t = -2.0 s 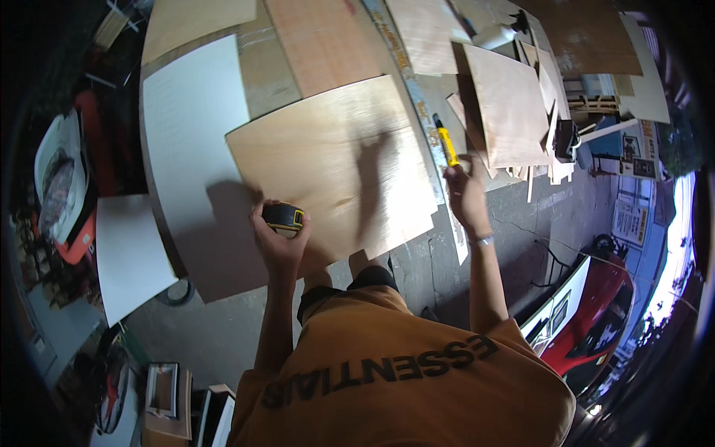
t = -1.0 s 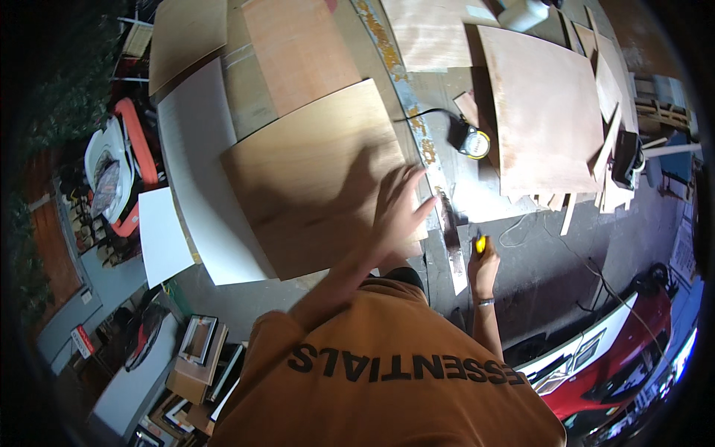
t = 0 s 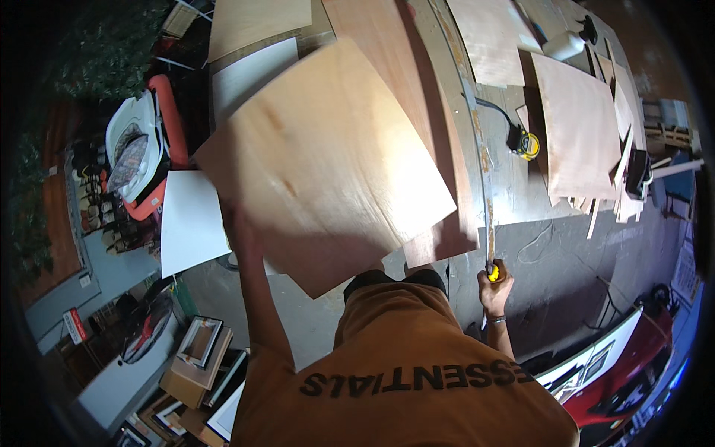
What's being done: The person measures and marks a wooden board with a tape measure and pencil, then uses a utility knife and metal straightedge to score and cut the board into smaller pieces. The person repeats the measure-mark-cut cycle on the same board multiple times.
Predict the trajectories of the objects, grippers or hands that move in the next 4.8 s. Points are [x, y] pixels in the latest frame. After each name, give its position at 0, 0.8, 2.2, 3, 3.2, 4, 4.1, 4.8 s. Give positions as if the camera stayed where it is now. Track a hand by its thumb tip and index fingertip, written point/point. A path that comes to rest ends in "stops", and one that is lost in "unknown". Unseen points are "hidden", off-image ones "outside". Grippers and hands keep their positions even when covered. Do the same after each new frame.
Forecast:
yellow utility knife: [493, 272] [427, 292] [423, 292] [424, 293] [434, 290] [440, 142] [415, 110] [411, 141]
long rusty metal straightedge: [479, 134] [404, 150] [396, 174] [397, 173] [402, 179] [406, 168] [405, 166] [414, 179]
light plywood board: [326, 165] [362, 186] [378, 191] [377, 189] [380, 199] [352, 184] [350, 185] [359, 187]
left hand: [232, 203]/[236, 196] [361, 188]/[339, 154] [406, 202]/[397, 144] [407, 204]/[397, 145] [407, 203]/[397, 145] [417, 214]/[399, 154] stops
right hand: [483, 273]/[489, 269] [426, 289]/[437, 284] [420, 289]/[436, 266] [420, 287]/[436, 266] [428, 291]/[445, 273] [439, 153]/[443, 137] [413, 123]/[416, 112] [406, 148]/[412, 139]

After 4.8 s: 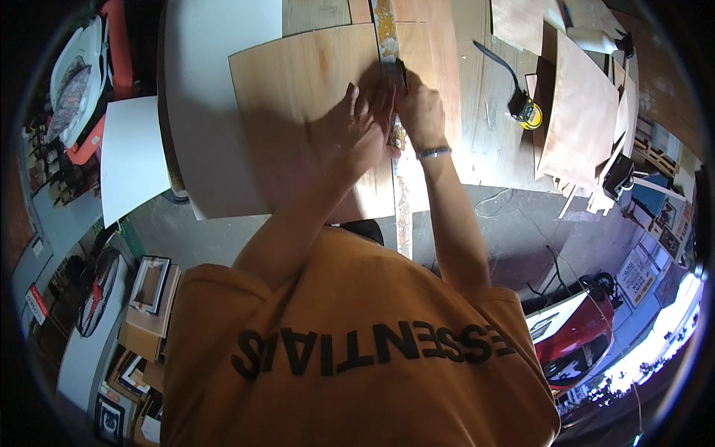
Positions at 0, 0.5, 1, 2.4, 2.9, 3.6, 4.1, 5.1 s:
yellow utility knife: [403, 76] [411, 206] [414, 40] [423, 52] [405, 70] [417, 236] [474, 225] [407, 37]
long rusty metal straightedge: [397, 117] [397, 129] [397, 114] [395, 117] [396, 118] [397, 121] [473, 114] [457, 56]
light plywood board: [330, 117] [332, 122] [331, 117] [328, 117] [328, 117] [337, 113] [343, 111] [345, 119]
left hand: [394, 157]/[390, 89] [397, 154]/[390, 84] [397, 158]/[390, 88] [397, 155]/[390, 85] [397, 154]/[389, 88] [401, 143]/[383, 78] [468, 114]/[463, 77] [381, 88]/[371, 69]
right hand: [397, 82]/[404, 73] [413, 222]/[417, 202] [408, 45]/[415, 37] [420, 57]/[426, 46] [401, 77]/[402, 61] [405, 243]/[420, 230] [469, 223]/[478, 220] [405, 46]/[414, 49]

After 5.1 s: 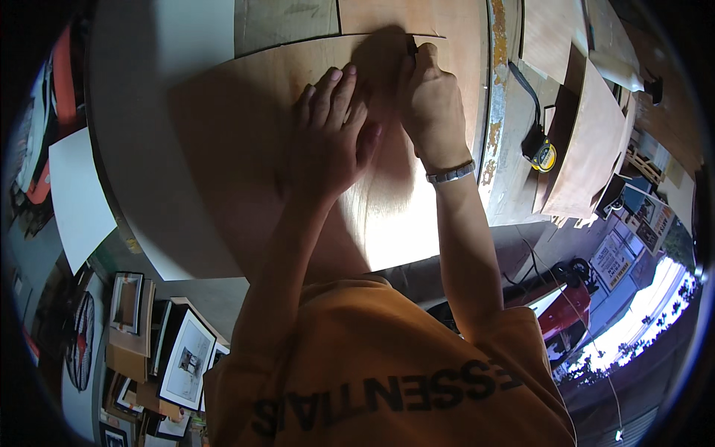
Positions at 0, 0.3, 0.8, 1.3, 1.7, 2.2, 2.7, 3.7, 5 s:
yellow utility knife: [412, 48] [413, 44] [411, 43] [408, 228] [429, 233] [413, 41] [411, 38] [436, 208] [408, 193]
left hand: [374, 121]/[360, 92] [378, 120]/[366, 82] [376, 112]/[369, 73] [370, 98]/[360, 60] [374, 102]/[367, 67] [375, 109]/[358, 93] [377, 110]/[366, 78] [373, 103]/[367, 66] [375, 100]/[368, 65]
right hand: [409, 62]/[420, 64] [406, 59]/[416, 53] [417, 53]/[421, 62] [407, 237]/[413, 242] [426, 238]/[432, 237] [408, 49]/[412, 55] [413, 48]/[414, 49] [432, 219]/[439, 218] [405, 203]/[413, 207]

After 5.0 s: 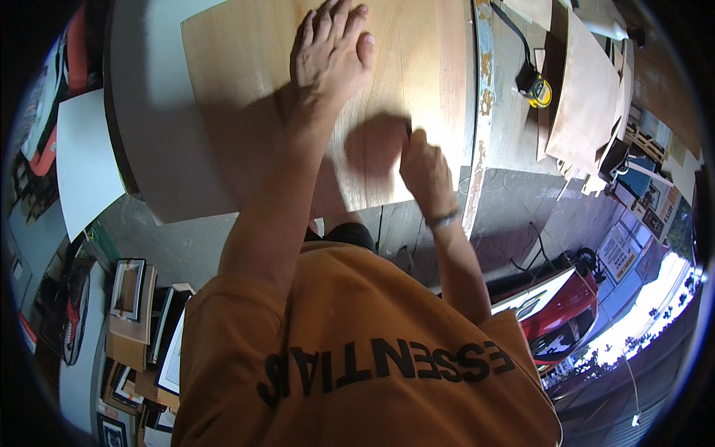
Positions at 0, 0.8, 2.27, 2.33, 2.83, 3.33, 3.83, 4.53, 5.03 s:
yellow utility knife: [409, 131] [514, 99] [503, 95] [504, 98] outside outside outside [412, 270] [515, 99]
light plywood board: [322, 95] [315, 90] [302, 96] [305, 95] [323, 84] [321, 82] [321, 91] [330, 104] [320, 84]
left hand: [370, 34]/[363, 6] [244, 125]/[202, 123] [200, 145]/[192, 148] [203, 143]/[192, 146] [374, 70]/[366, 41] [375, 71]/[368, 40] [374, 65]/[368, 35] [373, 54]/[365, 22] [259, 143]/[223, 134]
right hand: [405, 140]/[414, 146] [490, 115]/[512, 105] [495, 103]/[512, 104] [496, 105]/[512, 102] outside/[412, 4] outside/[409, 2] [406, 18]/[408, 27] [412, 272]/[421, 263] [480, 115]/[504, 101]

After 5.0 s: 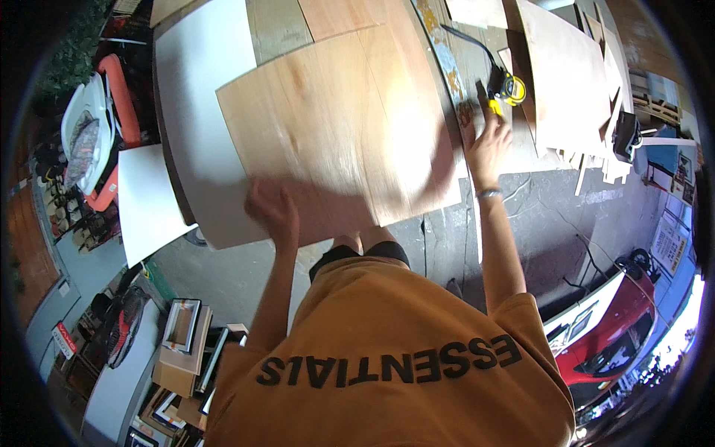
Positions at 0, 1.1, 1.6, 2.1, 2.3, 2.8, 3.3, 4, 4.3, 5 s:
yellow utility knife: [493, 104] [494, 114] [494, 114] [484, 103] [480, 105] [477, 205] [440, 238] [427, 244] stops
long rusty metal straightedge: [459, 101] [459, 101] [459, 101] [459, 101] [459, 101] [452, 89] [406, 100] [393, 110] stops
light plywood board: [330, 132] [304, 140] [286, 142] [285, 110] [308, 119] [317, 122] [319, 111] [342, 105] stops
narrow plywood strip: hidden [409, 89] [453, 63] [528, 53] stops
left hand: [289, 183]/[260, 178] [254, 209]/[255, 205] [223, 212]/[227, 209] [177, 130]/[180, 130] [215, 106]/[207, 116] [246, 80]/[241, 89] [346, 100]/[329, 71] [391, 120]/[376, 56] stops
right hand: [468, 129]/[485, 110] [379, 175]/[395, 144] [431, 147]/[444, 145] [492, 113]/[500, 100] [487, 128]/[493, 110] [470, 207]/[483, 200] [425, 233]/[443, 225] [417, 241]/[434, 223] [413, 238]/[432, 220] [414, 237]/[433, 221]

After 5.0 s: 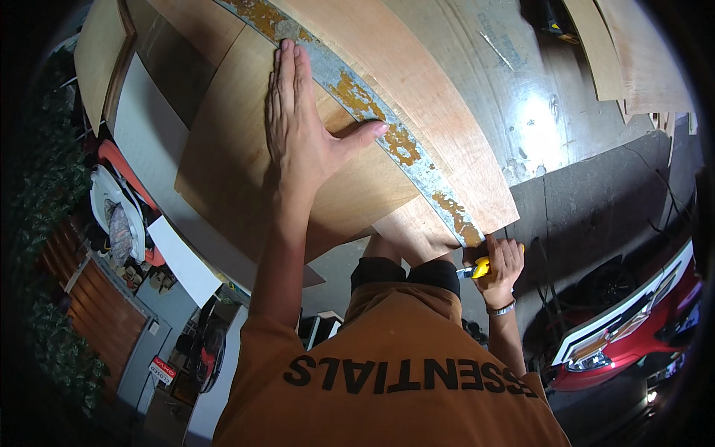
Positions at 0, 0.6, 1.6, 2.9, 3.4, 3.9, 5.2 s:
yellow utility knife: [480, 267] [480, 266] [484, 119] [460, 211] [470, 203] [311, 1] [415, 55]
long rusty metal straightedge: [372, 112] [369, 112] [325, 110] [351, 104] [331, 96] [319, 116] [344, 142]
light plywood board: [296, 140] [295, 141] [266, 161] [280, 153] [270, 153] [272, 166] [276, 162]
left hand: [382, 125]/[300, 46] [381, 124]/[301, 46] [403, 133]/[315, 49] [392, 139]/[307, 52] [396, 138]/[309, 54] [409, 135]/[321, 56] [410, 123]/[324, 45]
right hand: [463, 258]/[487, 234] [465, 257]/[487, 234] [469, 143]/[475, 107] [452, 230]/[465, 192] [464, 217]/[477, 181] [314, 9]/[325, 0] [412, 78]/[399, 46]

